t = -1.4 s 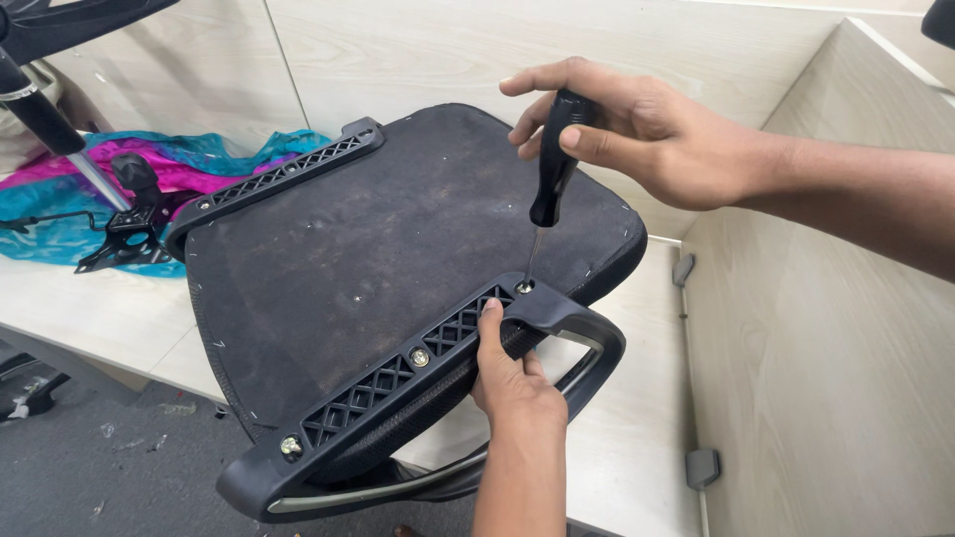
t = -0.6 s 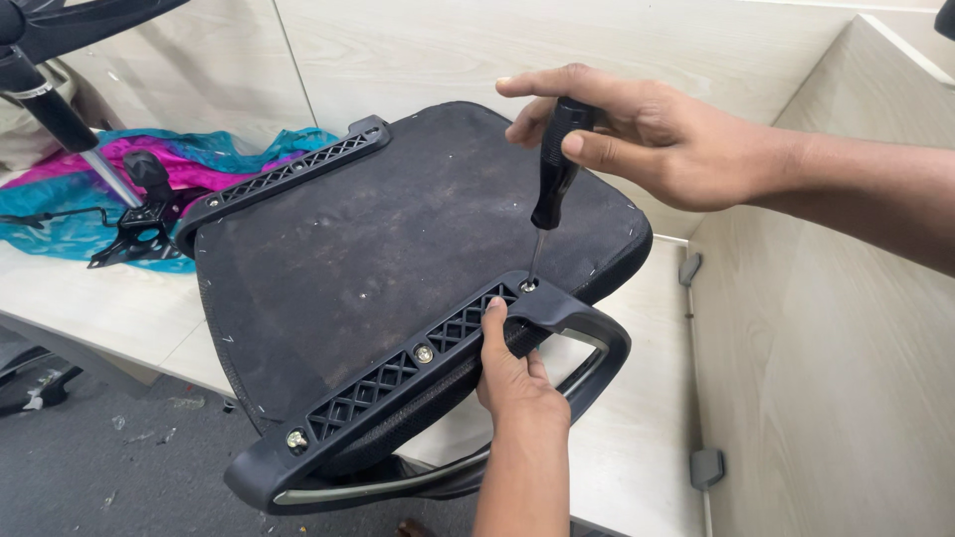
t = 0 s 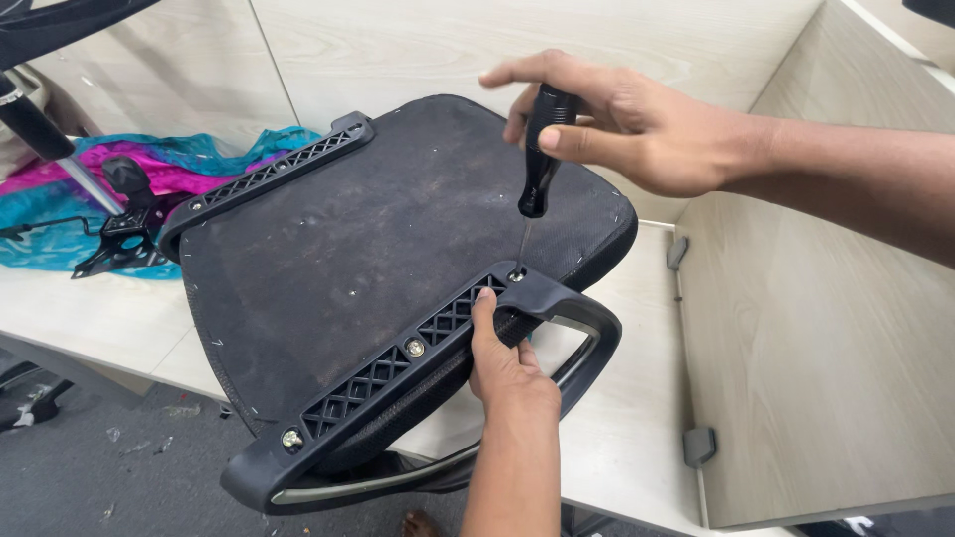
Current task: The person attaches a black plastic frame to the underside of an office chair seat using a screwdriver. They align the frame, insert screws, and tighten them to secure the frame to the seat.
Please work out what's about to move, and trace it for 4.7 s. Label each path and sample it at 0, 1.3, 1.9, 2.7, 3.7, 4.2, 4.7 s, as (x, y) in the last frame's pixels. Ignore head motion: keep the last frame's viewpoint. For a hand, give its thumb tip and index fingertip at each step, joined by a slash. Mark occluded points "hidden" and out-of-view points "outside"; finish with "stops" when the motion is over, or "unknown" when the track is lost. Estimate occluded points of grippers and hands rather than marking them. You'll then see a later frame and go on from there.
black-handled screwdriver: (540, 173) (528, 177) (528, 179) (527, 187) (537, 185) (521, 194) (523, 195)
right hand: (532, 145)/(490, 100) (532, 148)/(481, 91) (523, 154)/(476, 102) (522, 192)/(517, 155) (564, 194)/(528, 200) (549, 200)/(531, 197) (537, 208)/(512, 203)

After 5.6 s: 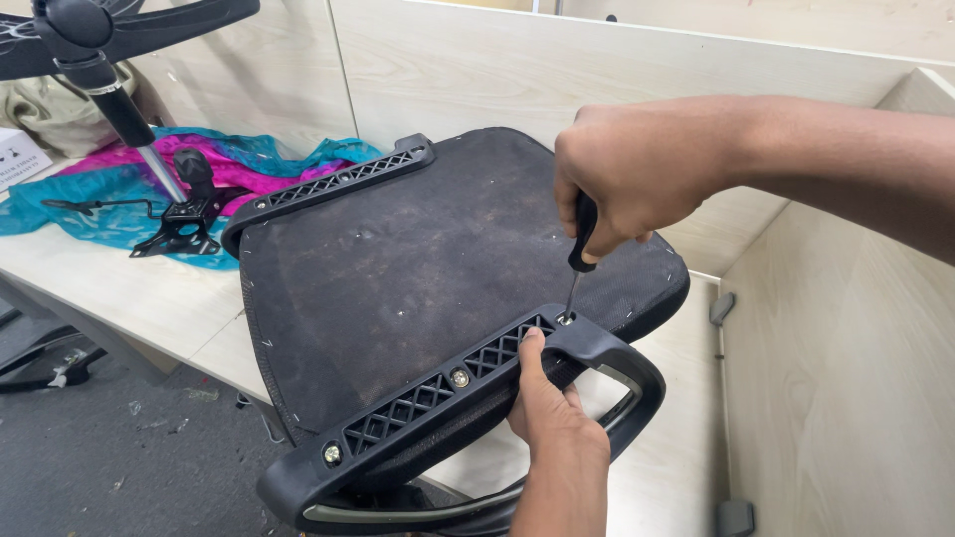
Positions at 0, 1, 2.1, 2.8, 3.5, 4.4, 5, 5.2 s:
black-handled screwdriver: (583, 239) (602, 240) (589, 268) (602, 249) (613, 223) (573, 219) (566, 218) (562, 223)
right hand: (604, 252)/(599, 234) (620, 250)/(649, 228) (623, 251)/(609, 246) (612, 272)/(655, 249) (627, 235)/(642, 209) (556, 203)/(541, 184) (548, 210)/(533, 179) (542, 214)/(520, 176)

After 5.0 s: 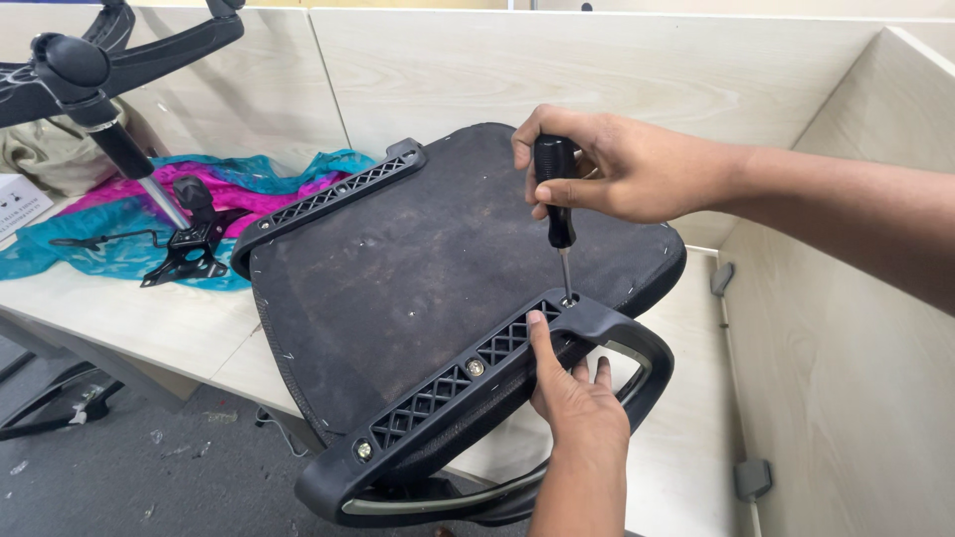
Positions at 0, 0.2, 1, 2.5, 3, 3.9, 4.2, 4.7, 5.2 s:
black-handled screwdriver: (558, 206) (554, 211) (569, 203) (574, 202) (584, 205) (583, 213) (576, 215) (572, 222) (593, 199)
left hand: (538, 317)/(555, 348) (536, 310)/(558, 346) (545, 302)/(551, 332) (548, 303)/(564, 320) stops
right hand: (540, 199)/(524, 171) (535, 204)/(511, 170) (547, 155)/(547, 154) (555, 160)/(536, 136) (584, 161)/(552, 123) (577, 201)/(558, 165) (568, 210)/(554, 168) (547, 216)/(550, 169) (593, 189)/(571, 135)

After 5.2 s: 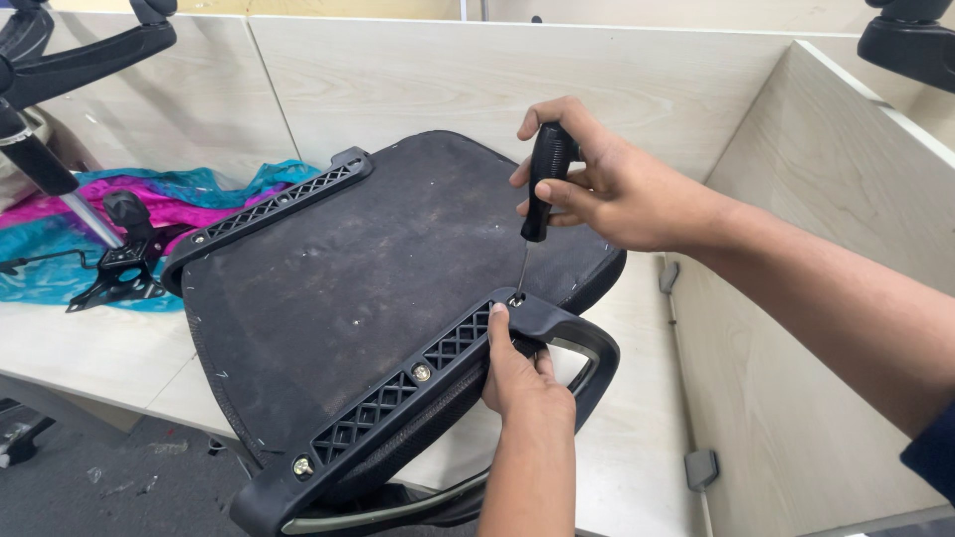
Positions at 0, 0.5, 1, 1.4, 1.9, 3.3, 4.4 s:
black-handled screwdriver: (542, 201) (540, 211) (554, 216) (563, 210) (563, 203) (514, 263) (478, 280)
left hand: (496, 304)/(518, 322) (495, 308)/(517, 329) (491, 310)/(512, 326) (499, 311)/(517, 336) (470, 370)/(468, 385) (325, 464)/(393, 437) (329, 467)/(333, 514)
right hand: (541, 192)/(519, 140) (533, 207)/(532, 154) (541, 206)/(558, 157) (551, 196)/(568, 146) (553, 193)/(571, 141) (500, 268)/(498, 211) (465, 271)/(461, 210)

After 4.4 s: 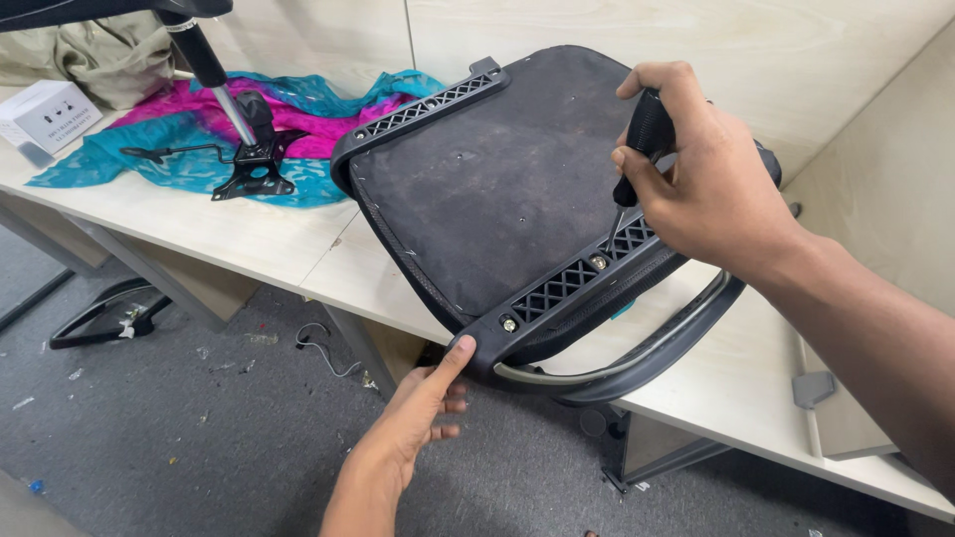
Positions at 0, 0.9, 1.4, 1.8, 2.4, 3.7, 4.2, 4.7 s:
black-handled screwdriver: (637, 164) (685, 142) (698, 153) (734, 149) (711, 193) (709, 196) (663, 203) (694, 195)
black chair seat with plastic armrest frames: (530, 194) (511, 185) (518, 195) (523, 178) (523, 181) (521, 181) (508, 180) (507, 177)
left hand: (462, 339)/(452, 386) (491, 314)/(508, 340) (531, 318)/(542, 342) (567, 296)/(554, 323) (595, 307)/(599, 331) (608, 318)/(612, 345) (612, 312)/(619, 329) (604, 306)/(611, 325)
right hand: (623, 156)/(633, 90) (681, 127)/(709, 60) (687, 144)/(713, 77) (721, 141)/(762, 64) (699, 184)/(740, 93) (700, 181)/(735, 102) (661, 218)/(649, 114) (682, 192)/(715, 97)

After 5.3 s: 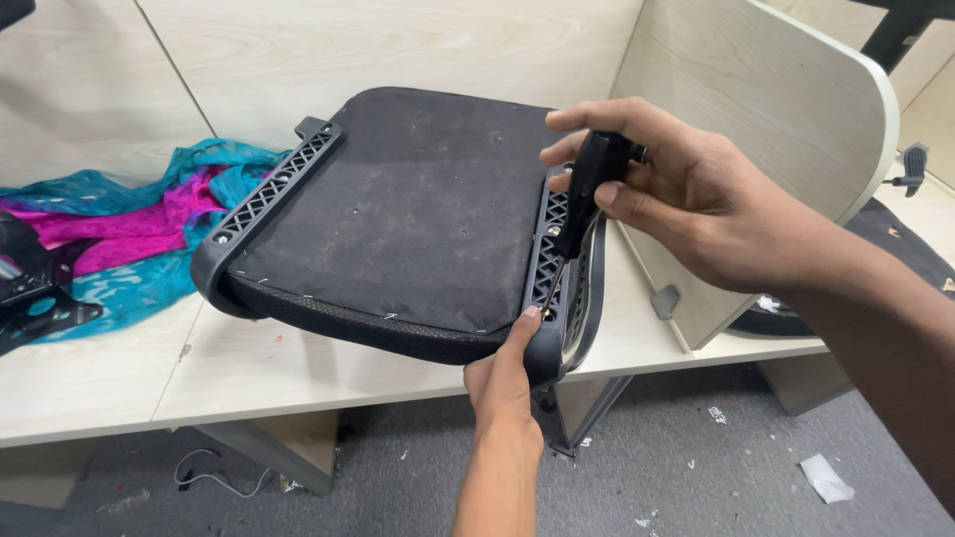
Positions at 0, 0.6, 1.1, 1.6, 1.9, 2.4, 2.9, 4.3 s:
black-handled screwdriver: (579, 212) (592, 216) (587, 218) (573, 219) (574, 222) (584, 218) (597, 220) (571, 193)
black chair seat with plastic armrest frames: (409, 221) (412, 219) (401, 221) (388, 221) (392, 217) (406, 220) (416, 217) (397, 212)
left hand: (535, 316)/(543, 330) (530, 312)/(541, 330) (524, 312)/(530, 322) (523, 311)/(517, 313) (523, 312)/(523, 315) (525, 310)/(533, 319) (531, 306)/(538, 318) (549, 315)/(513, 334)
right hand: (599, 202)/(558, 141) (580, 202)/(566, 148) (595, 192)/(574, 139) (593, 206)/(576, 142) (602, 213)/(575, 142) (606, 207)/(578, 145) (594, 205)/(572, 137) (579, 187)/(573, 122)

